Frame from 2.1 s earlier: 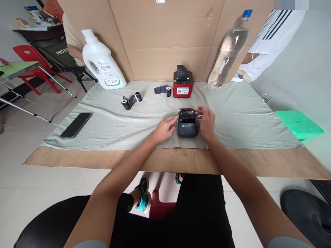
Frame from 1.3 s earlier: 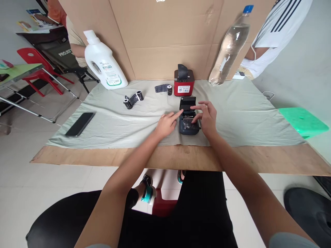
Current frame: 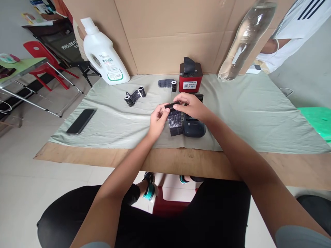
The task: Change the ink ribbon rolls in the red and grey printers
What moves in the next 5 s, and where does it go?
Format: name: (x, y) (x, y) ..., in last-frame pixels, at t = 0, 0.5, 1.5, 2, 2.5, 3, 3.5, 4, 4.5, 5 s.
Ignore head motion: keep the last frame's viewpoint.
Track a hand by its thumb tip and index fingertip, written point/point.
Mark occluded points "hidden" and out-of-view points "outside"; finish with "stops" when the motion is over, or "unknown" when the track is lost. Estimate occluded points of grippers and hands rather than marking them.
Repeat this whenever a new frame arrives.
thick black ribbon roll with print marks: (173, 107) (174, 106) (146, 102) stops
slim black ribbon roll with loose tail: (173, 86) (173, 86) (173, 86) (162, 82) (195, 102) (197, 109) (191, 113) (192, 117) hidden hidden
left hand: (170, 110)/(170, 105) (172, 111)/(169, 105) (177, 126)/(178, 126) (177, 125)/(178, 125) (176, 125)/(177, 125) (175, 122)/(175, 123) (177, 128)/(178, 127) (177, 128)/(178, 127) (180, 128)/(183, 123) (179, 128)/(181, 129)
right hand: (172, 107)/(175, 105) (173, 109)/(172, 102) (153, 88)/(160, 77) (161, 82)/(167, 80) (192, 110)/(196, 91) (198, 111)/(193, 105) (194, 114)/(191, 111) (198, 115)/(194, 115) (200, 102)/(200, 99) (199, 116)/(198, 108)

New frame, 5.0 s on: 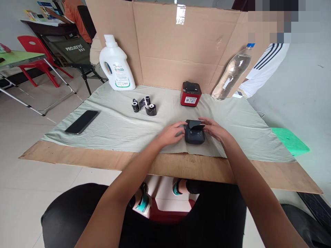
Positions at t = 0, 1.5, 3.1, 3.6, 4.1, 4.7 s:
grey portable printer: (194, 132) (194, 132) (212, 106) stops
red printer with black lid: (190, 94) (190, 94) (193, 94) (192, 97) (194, 125) (194, 126)
left hand: (183, 134)/(184, 136) (180, 133)/(186, 124) (186, 100)/(186, 92) (183, 109)/(182, 94) (179, 139)/(179, 123) (182, 141)/(185, 127)
right hand: (200, 126)/(198, 119) (201, 134)/(202, 127) (190, 101)/(198, 90) (191, 108)/(198, 92) (192, 138)/(202, 120) (197, 135)/(204, 121)

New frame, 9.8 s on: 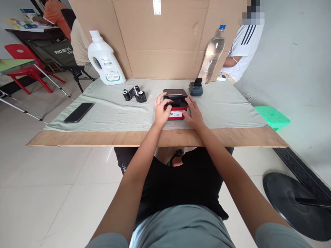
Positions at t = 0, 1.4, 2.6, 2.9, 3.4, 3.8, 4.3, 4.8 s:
red printer with black lid: (175, 105) (175, 104) (175, 98) stops
black ribbon roll with white core: hidden (176, 101) (172, 94) (170, 95) (170, 97) (165, 108) (148, 117) (144, 120)
left hand: (171, 103)/(172, 104) (172, 103)/(173, 104) (154, 94)/(162, 93) (168, 98)/(166, 93) (166, 97)/(167, 93) (165, 115)/(162, 104) (150, 124)/(146, 105) (147, 125)/(142, 111)
right hand: (184, 111)/(185, 98) (188, 104)/(185, 98) (172, 97)/(173, 92) (170, 96)/(170, 93) (170, 98)/(169, 90) (165, 107)/(163, 97) (155, 115)/(152, 115) (152, 117)/(151, 119)

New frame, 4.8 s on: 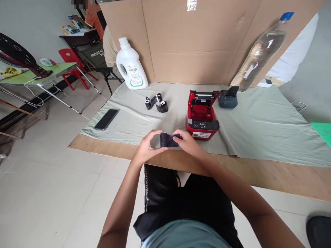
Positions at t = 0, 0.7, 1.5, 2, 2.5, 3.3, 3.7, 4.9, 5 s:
thick black ribbon roll with print marks: (162, 107) (162, 107) (162, 107) (162, 107) (162, 107) (162, 107) (163, 107) (182, 109) (190, 108)
black ribbon roll with white core: (164, 140) (164, 142) (165, 142) (169, 138) (148, 114) (153, 111) stops
left hand: (168, 148)/(163, 132) (167, 148)/(162, 136) (167, 149)/(165, 144) (171, 139)/(169, 138) (152, 114)/(149, 111) (152, 104)/(147, 100) (163, 107)/(165, 103) (185, 122)/(185, 117) (193, 126)/(191, 119)
right hand: (173, 138)/(172, 139) (172, 136)/(172, 133) (166, 145)/(164, 141) (171, 142)/(168, 137) (151, 182)/(147, 179) (157, 206)/(153, 203) (160, 202)/(157, 199) (188, 110)/(191, 113) (196, 107)/(198, 112)

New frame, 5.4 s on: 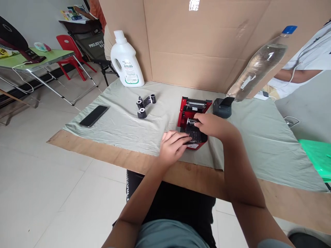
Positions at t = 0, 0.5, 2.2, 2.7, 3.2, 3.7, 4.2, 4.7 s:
grey portable printer: (222, 108) (222, 108) (222, 108) (222, 108) (222, 108) (222, 106) (189, 133) (189, 136)
red printer with black lid: (193, 127) (192, 127) (192, 128) (195, 96) stops
left hand: (185, 141)/(193, 140) (185, 139)/(190, 137) (180, 134)/(179, 123) unknown
right hand: (197, 124)/(197, 127) (192, 124)/(190, 125) (194, 142)/(203, 124) (192, 105)/(200, 92) (205, 101)/(213, 94) (215, 111)/(228, 107) (183, 142)/(199, 127) (181, 145)/(200, 129)

